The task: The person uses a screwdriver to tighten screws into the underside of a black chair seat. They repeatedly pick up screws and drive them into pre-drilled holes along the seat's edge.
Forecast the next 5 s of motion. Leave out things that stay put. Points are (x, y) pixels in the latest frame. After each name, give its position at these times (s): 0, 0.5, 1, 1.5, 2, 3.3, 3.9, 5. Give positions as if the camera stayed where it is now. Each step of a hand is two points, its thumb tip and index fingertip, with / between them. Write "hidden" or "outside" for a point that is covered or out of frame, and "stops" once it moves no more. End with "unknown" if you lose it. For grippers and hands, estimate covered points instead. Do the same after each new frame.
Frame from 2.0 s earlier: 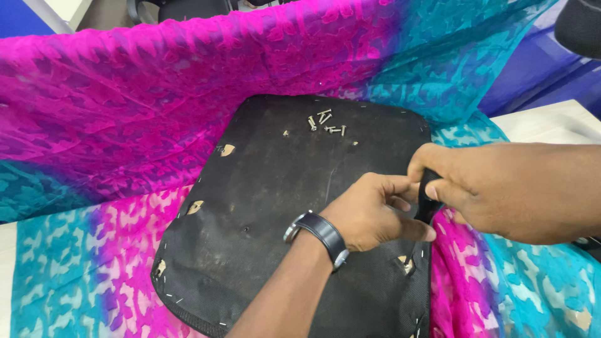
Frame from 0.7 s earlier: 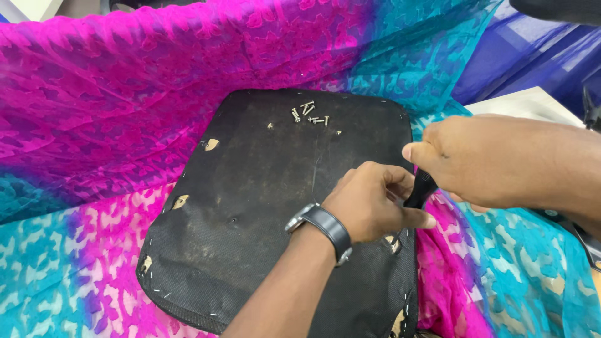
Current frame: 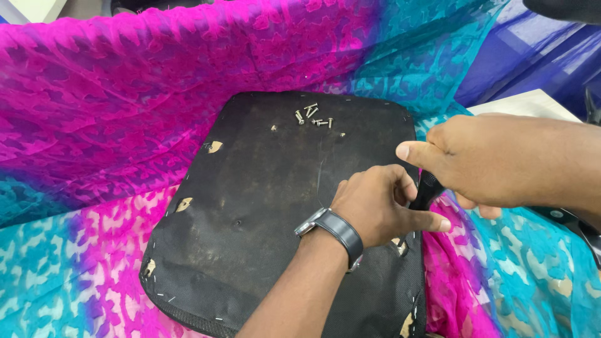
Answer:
black-handled screwdriver: (425, 193) (434, 193) (430, 195) (429, 188) (441, 194) (423, 187) (431, 189) (430, 178)
left hand: (434, 230)/(400, 210) (434, 227)/(415, 218) (425, 215)/(434, 192) (442, 225)/(406, 203) (428, 227)/(431, 210) (438, 213)/(413, 208) (438, 224)/(404, 206) (425, 207)/(434, 186)
right hand: (409, 155)/(455, 189) (433, 202)/(421, 191) (431, 183)/(431, 176) (420, 148)/(458, 184) (461, 195)/(459, 178) (425, 164)/(435, 133) (425, 153)/(428, 137) (468, 140)/(433, 140)

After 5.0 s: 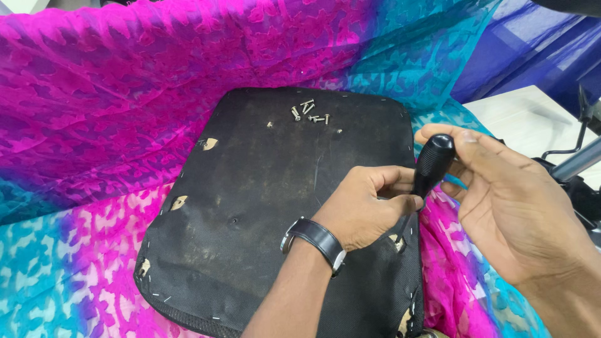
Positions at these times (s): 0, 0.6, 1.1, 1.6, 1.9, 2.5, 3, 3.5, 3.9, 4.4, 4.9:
black-handled screwdriver: (428, 175) (440, 190) (424, 184) (426, 180) (418, 176) (423, 177) (432, 186) (430, 186) (437, 180) (428, 173) (417, 174)
left hand: (423, 204)/(431, 183) (438, 213)/(432, 188) (442, 211)/(405, 197) (435, 211)/(425, 195) (441, 204)/(427, 177) (437, 211)/(412, 190) (440, 220)/(410, 201) (440, 219)/(409, 201) (434, 208)/(421, 192) (432, 207)/(426, 193) (433, 204)/(436, 197)
right hand: (467, 136)/(431, 137) (438, 165)/(424, 144) (424, 164)/(432, 144) (448, 151)/(425, 138) (441, 150)/(428, 135) (443, 150)/(432, 135) (437, 156)/(431, 141) (438, 163)/(432, 142) (455, 150)/(439, 134) (454, 157)/(428, 142) (432, 164)/(414, 150)

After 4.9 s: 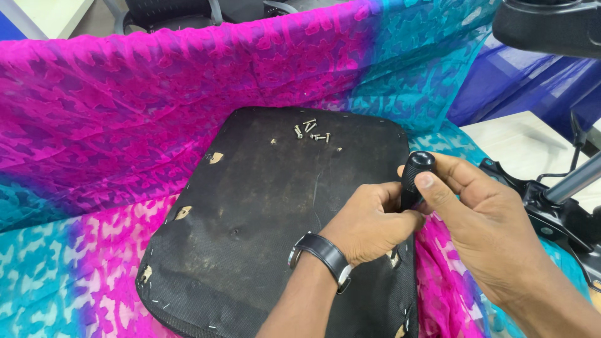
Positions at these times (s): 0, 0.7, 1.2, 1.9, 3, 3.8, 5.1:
black-handled screwdriver: (410, 188) (420, 187) (423, 201) (398, 198) (407, 193) (410, 194) (402, 186)
left hand: (426, 216)/(430, 211) (413, 214)/(420, 201) (435, 229)/(408, 213) (416, 222)/(387, 203) (419, 224)/(392, 215) (423, 217)/(402, 201) (414, 214)/(416, 210)
right hand: (423, 178)/(408, 166) (440, 164)/(418, 156) (420, 173)/(413, 165) (402, 179)/(396, 175) (403, 171)/(402, 165) (405, 165)/(402, 172) (417, 168)/(390, 163)

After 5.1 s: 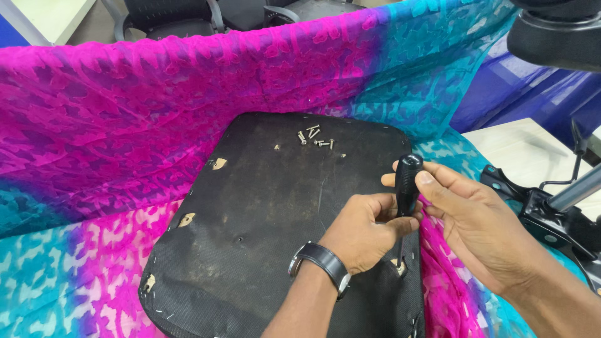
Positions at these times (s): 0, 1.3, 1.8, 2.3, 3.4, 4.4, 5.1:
black-handled screwdriver: (407, 194) (409, 199) (412, 195) (402, 193) (418, 204) (400, 199) (401, 200)
left hand: (419, 223)/(421, 218) (425, 228)/(393, 218) (427, 228)/(397, 224) (416, 225)/(415, 221) (428, 234)/(398, 225) (428, 225)/(408, 214) (422, 231)/(383, 221)
right hand: (423, 176)/(395, 170) (411, 183)/(405, 178) (425, 179)/(403, 173) (414, 176)/(391, 171) (411, 182)/(410, 171) (399, 186)/(393, 179) (394, 189)/(394, 187)

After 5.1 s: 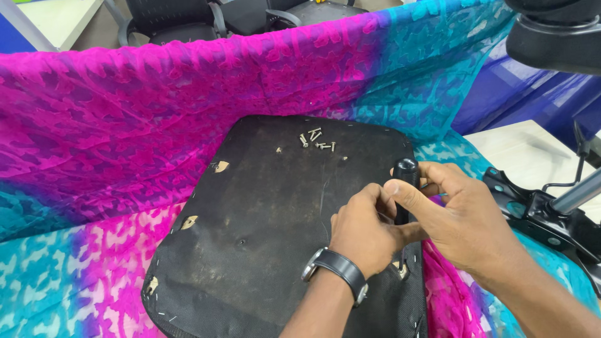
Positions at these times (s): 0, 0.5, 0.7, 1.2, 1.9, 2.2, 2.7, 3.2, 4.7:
black-handled screwdriver: (403, 203) (409, 198) (411, 206) (403, 198) (415, 201) (417, 207) (416, 208) (417, 202) (411, 209)
left hand: (424, 234)/(385, 223) (423, 225)/(399, 220) (433, 235)/(392, 223) (417, 227)/(390, 230) (427, 234)/(407, 226) (434, 233)/(411, 217) (428, 235)/(400, 228) (424, 231)/(422, 216) (411, 242)/(413, 239)
right hand: (396, 192)/(396, 189) (408, 185)/(404, 185) (401, 183)/(406, 193) (415, 188)/(395, 185) (431, 192)/(408, 178) (423, 196)/(417, 177) (418, 197)/(415, 179) (429, 198)/(412, 174) (426, 209)/(406, 198)

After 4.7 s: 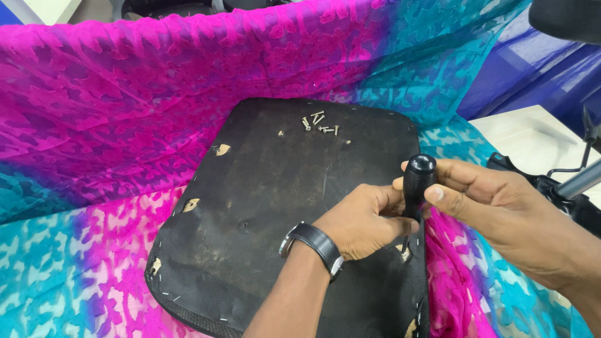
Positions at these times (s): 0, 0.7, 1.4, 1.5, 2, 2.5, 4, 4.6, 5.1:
black-handled screwdriver: (416, 193) (421, 189) (417, 189) (420, 190) (434, 171) (436, 171) (442, 173) stops
left hand: (415, 227)/(417, 224) (420, 220)/(425, 211) (426, 222)/(424, 211) (417, 240)/(424, 212) (400, 253)/(400, 254) (413, 262)/(394, 245) (414, 239)/(410, 223) (403, 243)/(408, 223) (418, 248)/(420, 227)
right hand: (432, 194)/(411, 183) (438, 184)/(423, 169) (427, 186)/(413, 174) (432, 181)/(414, 173) (443, 163)/(441, 149) (441, 168)/(442, 152) (447, 166)/(450, 160) stops

